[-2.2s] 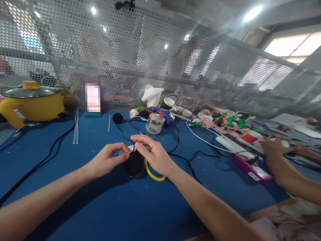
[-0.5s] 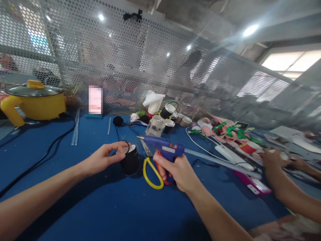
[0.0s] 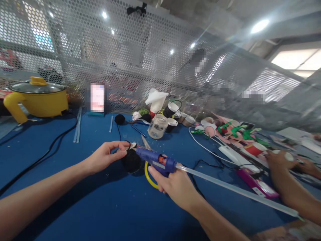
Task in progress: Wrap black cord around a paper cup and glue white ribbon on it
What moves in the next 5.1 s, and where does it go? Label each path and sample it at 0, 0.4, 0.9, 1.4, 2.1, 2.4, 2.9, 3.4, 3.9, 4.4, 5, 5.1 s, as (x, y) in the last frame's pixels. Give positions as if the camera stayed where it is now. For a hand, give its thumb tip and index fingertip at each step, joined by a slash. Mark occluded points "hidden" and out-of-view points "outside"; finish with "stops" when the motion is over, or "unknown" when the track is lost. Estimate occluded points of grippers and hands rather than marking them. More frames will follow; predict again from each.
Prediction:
blue hot glue gun: (157, 161) (157, 162) (158, 160) (160, 158) (156, 163) (161, 156) (161, 152) (161, 152) (161, 155) (160, 155) (158, 161) (158, 162)
right hand: (149, 167)/(155, 175) (148, 168)/(152, 172) (149, 168)/(155, 175) (151, 164)/(162, 179) (149, 170)/(153, 176) (152, 163)/(159, 175) (153, 159)/(159, 172) (153, 160)/(161, 173) (153, 162)/(161, 175) (153, 163)/(163, 178) (149, 168)/(157, 179) (149, 168)/(156, 179)

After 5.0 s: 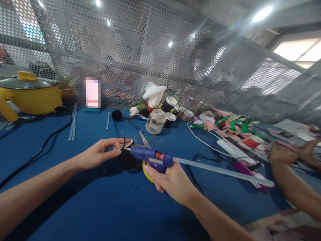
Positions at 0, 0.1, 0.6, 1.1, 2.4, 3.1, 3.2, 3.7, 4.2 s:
paper cup wrapped in black cord: (128, 157) (129, 157) (128, 156) (128, 156) (123, 148) (123, 151) (123, 151) (127, 161) (128, 167)
blue hot glue gun: (153, 158) (153, 158) (158, 148) (158, 149) (164, 114) stops
black cord: (124, 138) (124, 138) (123, 139) (123, 138) (118, 133) (117, 133) (119, 133) (134, 133) (136, 141)
left hand: (124, 150)/(118, 153) (124, 150)/(118, 154) (122, 151)/(118, 154) (122, 150)/(116, 154) (118, 144)/(113, 146) (119, 147)/(115, 149) (120, 147)/(116, 149) (123, 149)/(118, 154) (123, 153)/(119, 157)
right hand: (145, 165)/(152, 176) (145, 165)/(151, 176) (149, 156)/(158, 170) (148, 156)/(160, 172) (160, 106)/(160, 115) (117, 131)/(123, 143) (118, 132)/(121, 140) (138, 141)/(141, 145) (139, 148)/(141, 152)

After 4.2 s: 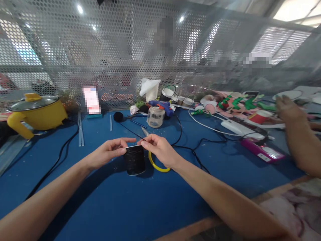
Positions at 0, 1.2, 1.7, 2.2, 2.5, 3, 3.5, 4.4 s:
paper cup wrapped in black cord: (134, 160) (133, 161) (133, 164) (135, 156) (135, 154) (133, 155) (132, 147) (131, 148)
blue hot glue gun: (164, 106) (164, 106) (164, 106) (164, 106) (164, 106) (161, 107) (156, 114) (153, 145)
black cord: (138, 137) (137, 141) (135, 144) (130, 140) (129, 139) (128, 141) (124, 135) (124, 135)
left hand: (128, 149)/(125, 153) (135, 154)/(131, 156) (134, 154)/(132, 156) (133, 150)/(130, 152) (132, 148)/(128, 151) (130, 151)/(126, 154) (127, 144)/(124, 147) (127, 143)/(124, 146)
right hand: (141, 142)/(144, 145) (139, 146)/(143, 150) (137, 149)/(140, 153) (150, 127)/(154, 129) (170, 100)/(174, 109) (157, 109)/(161, 111) (154, 127)/(152, 125) (148, 153)/(150, 159)

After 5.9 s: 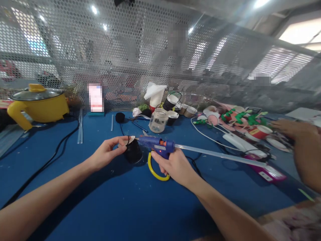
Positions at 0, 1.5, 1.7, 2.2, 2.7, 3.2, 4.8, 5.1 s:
blue hot glue gun: (158, 145) (157, 142) (157, 142) (158, 143) (154, 149) (157, 144) hidden (168, 113)

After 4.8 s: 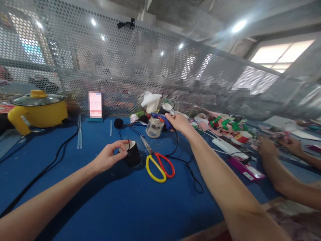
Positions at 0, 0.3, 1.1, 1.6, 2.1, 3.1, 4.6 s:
paper cup wrapped in black cord: (132, 155) (133, 155) (138, 161) (138, 164) (136, 165) (136, 166) (137, 161)
black cord: (127, 140) (129, 141) (139, 137) (142, 143) (141, 144) (139, 148) (130, 145)
left hand: (128, 151)/(124, 154) (129, 153)/(126, 156) (133, 153)/(129, 157) (132, 157)/(130, 160) (129, 157)/(128, 159) (137, 160)/(134, 161) (132, 153)/(128, 155)

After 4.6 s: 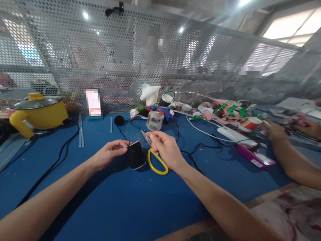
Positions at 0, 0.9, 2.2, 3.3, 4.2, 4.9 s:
blue hot glue gun: (164, 111) (163, 112) (154, 146) (156, 144) (157, 140) (155, 143)
right hand: (151, 135)/(146, 136) (160, 109)/(164, 115) (149, 154)/(157, 161) (151, 152)/(157, 161) (153, 150)/(165, 164) (151, 153)/(161, 163)

